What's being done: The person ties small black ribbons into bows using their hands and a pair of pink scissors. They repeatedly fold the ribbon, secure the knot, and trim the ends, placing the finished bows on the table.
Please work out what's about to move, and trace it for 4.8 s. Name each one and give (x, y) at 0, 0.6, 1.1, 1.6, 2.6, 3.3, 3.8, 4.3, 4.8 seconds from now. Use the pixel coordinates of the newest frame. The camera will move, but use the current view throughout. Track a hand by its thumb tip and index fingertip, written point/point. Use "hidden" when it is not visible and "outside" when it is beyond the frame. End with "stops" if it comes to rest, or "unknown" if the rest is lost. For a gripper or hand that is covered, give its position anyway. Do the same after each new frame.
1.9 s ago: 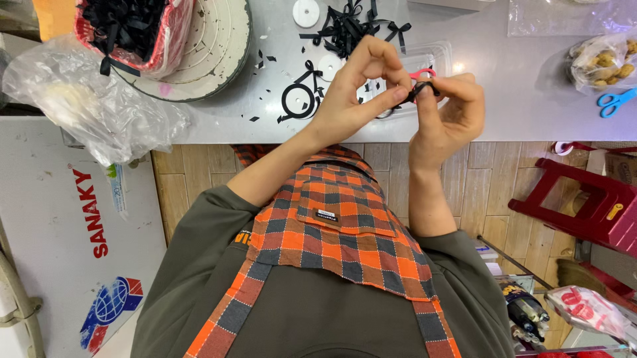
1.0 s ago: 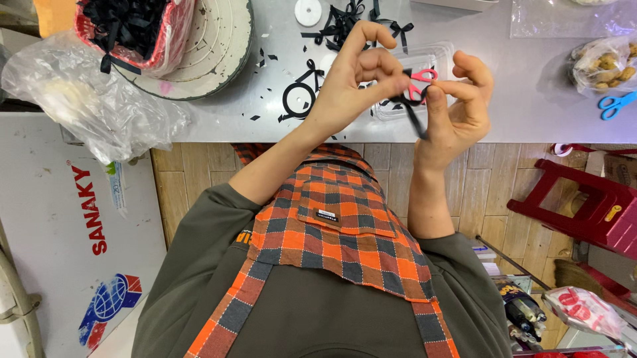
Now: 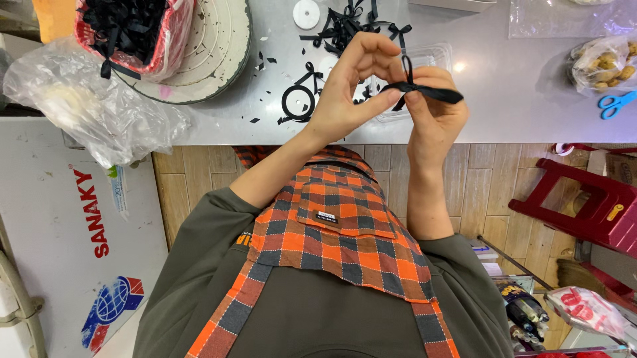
black ribbon bow: (410, 87) (415, 87) (429, 93) (415, 96) (405, 97) (408, 99) (414, 103) (415, 97) (409, 96)
left hand: (398, 96)/(393, 56) (406, 96)/(402, 50) (398, 95)/(419, 52) (401, 88)/(415, 70) (391, 86)/(404, 74) (388, 87)/(381, 88) (396, 117)/(387, 66) (391, 91)/(394, 74) (392, 84)/(399, 76)
right hand: (407, 90)/(412, 83) (417, 89)/(419, 91) (431, 95)/(434, 96) (410, 98)/(423, 94) (412, 88)/(411, 83) (431, 98)/(444, 108) (436, 89)/(452, 94) (434, 89)/(445, 94) (418, 87)/(429, 88)

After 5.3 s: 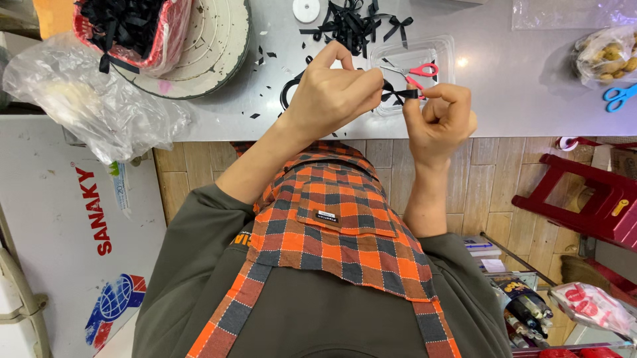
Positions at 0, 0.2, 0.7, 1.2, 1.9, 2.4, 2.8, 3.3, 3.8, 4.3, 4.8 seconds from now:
black ribbon bow: (397, 93) (398, 93) (404, 96) (397, 93) (392, 108) (406, 79) (411, 81) (408, 83) (403, 92) (409, 93) (414, 87)
left hand: (377, 79)/(366, 90) (378, 79)/(373, 88) (383, 87)/(378, 85) (378, 83)/(367, 90) (385, 94)/(379, 59) (392, 87)/(394, 79) (399, 103)/(395, 82) (391, 92)/(390, 88) (376, 78)/(384, 65) (394, 99)/(394, 71) (396, 118)/(395, 84)
right hand: (413, 89)/(430, 94) (420, 93)/(431, 102) (421, 91)/(441, 104) (413, 96)/(434, 108) (407, 121)/(404, 99) (405, 85)/(410, 87) (407, 85)/(413, 90) (399, 87)/(409, 92) (407, 99)/(415, 95) (420, 101)/(427, 95) (425, 91)/(430, 89)

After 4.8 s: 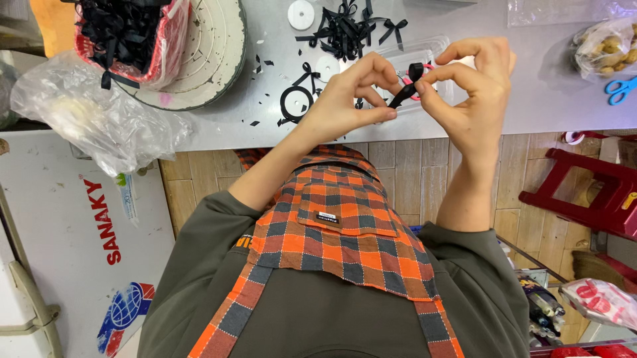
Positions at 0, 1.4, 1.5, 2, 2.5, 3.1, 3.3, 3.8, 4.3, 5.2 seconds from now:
black ribbon bow: (410, 85) (382, 59) (381, 57) (360, 51) (371, 56) (344, 32) hidden hidden hidden hidden
black ribbon length tied into a bow: hidden hidden hidden (340, 123) (340, 123) (340, 123) (343, 93) (357, 72) (390, 61) (373, 95)
pink-handled scissors: (412, 76) (407, 79) (405, 80) (406, 80) (382, 104) (396, 88) (413, 85) (418, 73) stops
left hand: (394, 116)/(391, 82) (379, 92)/(386, 61) (378, 91)/(384, 59) (358, 79)/(365, 48) (366, 86)/(376, 54) (349, 56)/(347, 15) (336, 61)/(325, 35) (371, 70)/(372, 32) (366, 71)/(368, 37) (373, 90)/(374, 58)
right hand: (421, 89)/(426, 86) (414, 94)/(421, 72) (417, 91)/(418, 71) (402, 104)/(407, 84) (379, 129)/(373, 106) (393, 112)/(401, 92) (414, 99)/(427, 80) (380, 59)/(375, 66) (429, 43)/(428, 47) (385, 91)/(382, 91)

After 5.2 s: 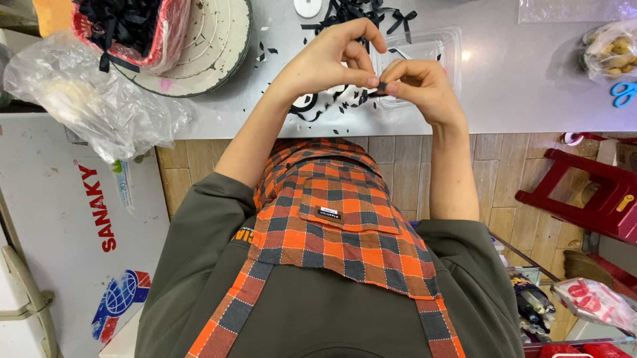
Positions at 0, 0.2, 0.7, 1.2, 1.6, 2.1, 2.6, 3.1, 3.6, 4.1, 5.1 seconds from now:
black ribbon length tied into a bow: (381, 87) (405, 82) (402, 74) (413, 71) (406, 76) (402, 90) (399, 104) (418, 93) (419, 62) (417, 77) (412, 83)
left hand: (375, 85)/(378, 52) (374, 91)/(378, 80) (379, 74)/(392, 62) (393, 78)/(405, 63) (394, 88)/(407, 69) (387, 102)/(408, 85) (386, 108)/(386, 77) (399, 98)/(401, 75) (375, 46)/(379, 47) (411, 83)/(398, 28) (403, 96)/(398, 56)
right hand: (387, 88)/(385, 87) (444, 73)/(431, 80) (424, 76)/(424, 63) (428, 65)/(421, 66) (409, 71)/(400, 72) (402, 93)/(396, 87) (417, 95)/(406, 93) (423, 81)/(436, 84) (437, 83)/(445, 80) (439, 84)/(444, 85) (406, 89)/(414, 80)

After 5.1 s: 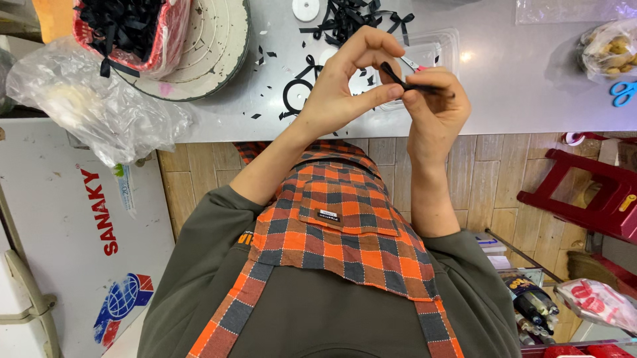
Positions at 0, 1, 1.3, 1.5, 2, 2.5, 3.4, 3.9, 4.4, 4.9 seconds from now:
black ribbon length tied into a bow: (406, 86) (412, 88) (404, 94) (404, 97) (397, 89) (413, 104) (422, 95) (435, 92) (430, 94) (428, 99)
left hand: (401, 97)/(395, 58) (388, 79)/(401, 54) (387, 84)/(393, 72) (394, 87)/(392, 72) (385, 72)/(382, 63) (395, 96)/(403, 84) (399, 96)/(401, 67) (383, 78)/(392, 72) (411, 111)/(401, 95) (403, 103)/(407, 110)
right hand: (404, 91)/(412, 81) (409, 87)/(421, 86) (396, 92)/(412, 91) (396, 97)/(412, 95) (420, 104)/(418, 105) (433, 88)/(426, 84) (460, 82)/(463, 78) (476, 77)/(473, 75) (471, 80)/(470, 79) (470, 85)/(470, 81)

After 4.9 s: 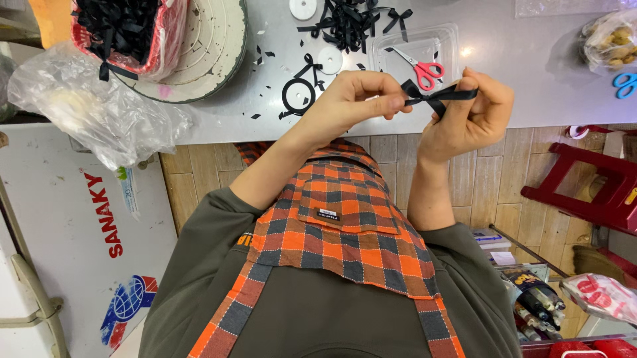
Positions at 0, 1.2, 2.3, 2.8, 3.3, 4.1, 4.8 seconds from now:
black ribbon length tied into a bow: (426, 97) (423, 90) (419, 86) (421, 97) (421, 93) (415, 97) (404, 99)
left hand: (400, 101)/(405, 109) (390, 114)/(381, 117) (401, 81)/(407, 66) (402, 92)/(400, 84) (401, 81)/(386, 79) (394, 98)/(382, 68) (405, 92)/(392, 54)
right hand: (468, 82)/(468, 79) (444, 67)/(467, 84) (436, 73)/(453, 88) (438, 76)/(461, 90) (446, 81)/(465, 106) (439, 92)/(449, 122) (406, 111)/(413, 100)

